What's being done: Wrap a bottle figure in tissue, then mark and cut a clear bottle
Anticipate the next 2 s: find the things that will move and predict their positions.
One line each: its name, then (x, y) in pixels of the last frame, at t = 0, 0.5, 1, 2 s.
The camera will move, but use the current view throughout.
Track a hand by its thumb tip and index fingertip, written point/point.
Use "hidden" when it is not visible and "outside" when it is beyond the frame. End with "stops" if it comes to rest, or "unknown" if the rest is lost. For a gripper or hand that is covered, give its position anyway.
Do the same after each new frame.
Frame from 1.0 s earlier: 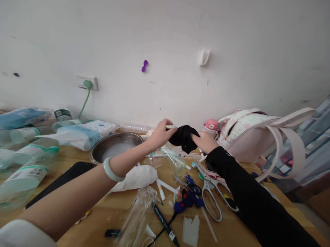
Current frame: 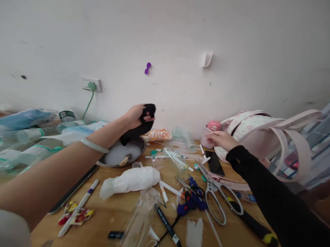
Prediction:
black fabric arm sleeve: (143, 123) (187, 96) (177, 145) (174, 142)
left hand: (153, 102)/(156, 104) (180, 58)/(186, 57) (176, 119)/(175, 120) (173, 131)/(172, 128)
right hand: (204, 134)/(204, 137) (168, 133)/(168, 133) (187, 132)/(184, 135) (184, 135)/(186, 137)

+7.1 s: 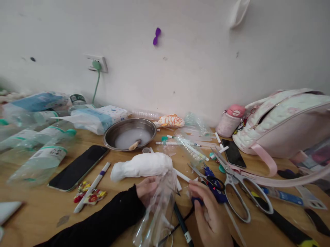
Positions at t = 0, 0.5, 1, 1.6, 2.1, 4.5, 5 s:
cut clear plastic bottle: (156, 209) (172, 161) (183, 128) (163, 177) (181, 173) (174, 208) (168, 216)
dark teal marker: (183, 225) (183, 225) (183, 225) (184, 222) (180, 214) (213, 202) (202, 209)
right hand: (198, 198)/(190, 187) (96, 206)/(123, 199) unknown

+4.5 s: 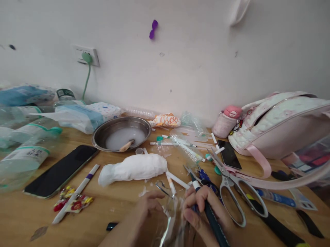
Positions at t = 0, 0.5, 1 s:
cut clear plastic bottle: (168, 221) (160, 230) (163, 191)
dark teal marker: (210, 214) (198, 221) (217, 210)
right hand: (190, 207)/(197, 215) (176, 217)/(186, 223) (195, 194)/(208, 203)

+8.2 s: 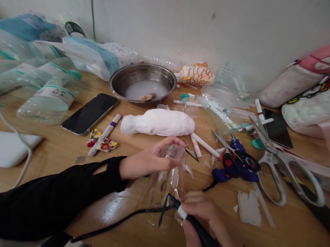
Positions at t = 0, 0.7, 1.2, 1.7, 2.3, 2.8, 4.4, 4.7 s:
dark teal marker: (193, 222) (193, 227) (191, 224) (192, 224) (194, 227) (193, 231) hidden (191, 228)
right hand: (161, 228)/(164, 222) (161, 233)/(166, 215) (180, 224)/(179, 216) (186, 219)/(184, 214) (189, 218)/(184, 224) (168, 202)/(173, 204) unknown

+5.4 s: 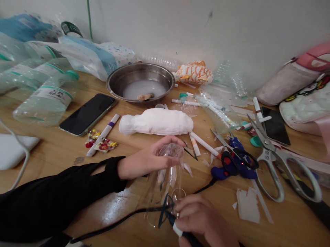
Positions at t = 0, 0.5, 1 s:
cut clear plastic bottle: (163, 185) (159, 186) (149, 195)
dark teal marker: (186, 235) (213, 232) (243, 214)
left hand: (183, 161)/(183, 148) (173, 153)/(179, 140) (157, 145)/(181, 143)
right hand: (184, 232)/(176, 232) (205, 234)/(193, 227) (227, 188)/(214, 179)

